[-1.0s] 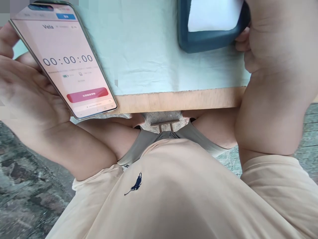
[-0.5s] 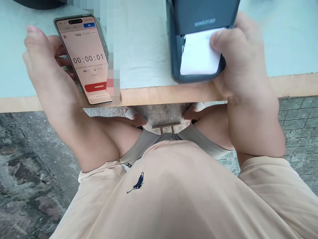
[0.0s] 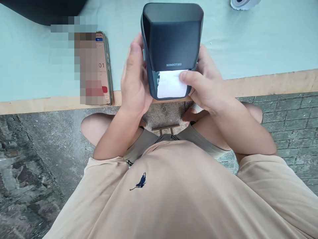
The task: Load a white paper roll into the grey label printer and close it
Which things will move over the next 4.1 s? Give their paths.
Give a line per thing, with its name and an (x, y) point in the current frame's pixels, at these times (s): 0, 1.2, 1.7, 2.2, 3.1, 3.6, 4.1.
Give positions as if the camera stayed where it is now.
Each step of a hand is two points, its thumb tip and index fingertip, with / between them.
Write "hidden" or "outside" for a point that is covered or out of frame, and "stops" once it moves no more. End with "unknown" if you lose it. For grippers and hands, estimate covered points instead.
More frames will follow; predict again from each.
grey label printer: (172, 52) (142, 50) (151, 53) (168, 56) (169, 58) (169, 59) (164, 57)
thin white paper roll with wide core: (172, 84) (146, 80) (153, 82) (166, 89) (167, 89) (168, 64) (163, 62)
thick white paper roll with narrow core: (243, 4) (239, 10) (241, 8) (241, 4) hidden hidden hidden
left hand: (126, 39)/(160, 31) (106, 32)/(140, 31) (124, 45)/(131, 60) (137, 48)/(149, 50) (142, 54)/(152, 40) (142, 57)/(150, 59) (138, 55)/(149, 55)
right hand: (179, 75)/(179, 53) (249, 10)/outside (241, 23)/outside (176, 69)/(168, 13) (182, 65)/(172, 27) unknown

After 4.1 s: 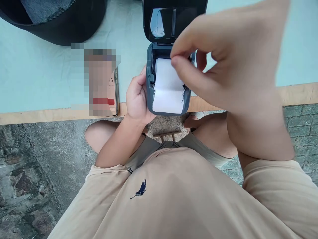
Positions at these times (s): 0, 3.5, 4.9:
left hand: (146, 72)/(156, 73) (147, 64)/(168, 68) (154, 64)/(163, 51)
right hand: (180, 63)/(173, 66) (234, 38)/(229, 10) (179, 70)/(182, 59)

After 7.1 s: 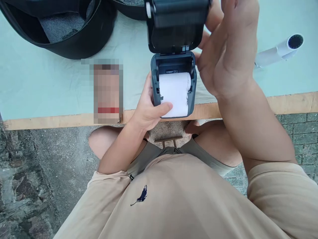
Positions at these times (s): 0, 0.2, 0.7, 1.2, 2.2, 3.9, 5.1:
grey label printer: (173, 78) (171, 80) (176, 83) (175, 85) (172, 86) (174, 82) (166, 78)
thick white paper roll with narrow core: (174, 90) (172, 95) (177, 107) (174, 110) (172, 109) (175, 82) (259, 32)
left hand: (171, 107)/(163, 78) (171, 105)/(164, 73) (173, 113)/(160, 69) (159, 90)/(167, 72) (160, 86)/(169, 75) (168, 94)/(167, 74) (142, 74)/(169, 70)

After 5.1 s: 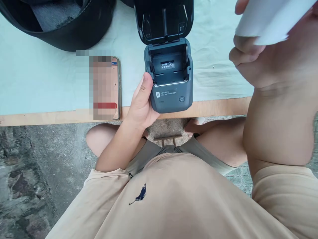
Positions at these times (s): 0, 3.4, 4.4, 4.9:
grey label printer: (169, 72) (173, 78) (174, 70) (171, 66)
thin white paper roll with wide core: hidden (193, 51) (177, 65) (170, 70)
thick white paper roll with narrow core: (273, 19) hidden hidden (205, 47)
left hand: (144, 66)/(172, 63) (156, 70)/(169, 58) (158, 67)/(166, 53) (164, 78)/(162, 50)
right hand: outside/(226, 4) (195, 62)/(194, 33) (183, 52)/(180, 70) (203, 61)/(189, 47)

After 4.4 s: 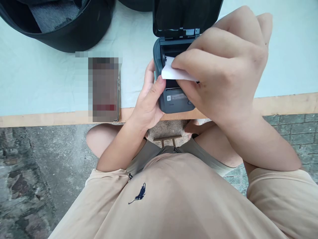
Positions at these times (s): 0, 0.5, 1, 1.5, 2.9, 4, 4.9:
grey label printer: (174, 73) (171, 69) (173, 65) (172, 69) (189, 54) (178, 66) (178, 70)
thin white paper roll with wide core: (178, 68) (169, 74) (172, 77) (173, 83) (179, 75) (174, 96) (171, 96)
left hand: (158, 71)/(166, 56) (164, 81)/(162, 53) (176, 87)/(159, 49) (170, 96)/(163, 66) (134, 81)/(115, 40) (136, 57)/(179, 51) (132, 66)/(166, 58)
right hand: (183, 55)/(180, 73) (204, 65)/(190, 51) (176, 92)/(188, 36) (193, 57)/(185, 5) (201, 55)/(204, 6) (186, 72)/(182, 24) (196, 70)/(187, 9)

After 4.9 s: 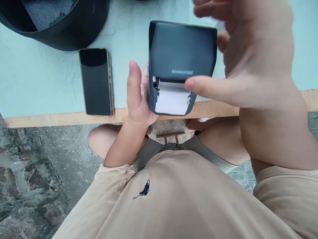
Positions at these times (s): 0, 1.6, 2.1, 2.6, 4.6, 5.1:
grey label printer: (180, 68) (170, 66) (171, 65) (170, 66) stops
thin white paper roll with wide core: (173, 98) hidden (302, 5) (291, 12) stops
thick white paper roll with narrow core: (232, 20) (232, 20) (232, 20) (232, 20) (226, 24) (214, 31)
left hand: (130, 65)/(167, 53) (135, 55)/(170, 48) (136, 50)/(175, 46) (134, 52)/(172, 46) (136, 55)/(169, 51) (137, 58)/(169, 51)

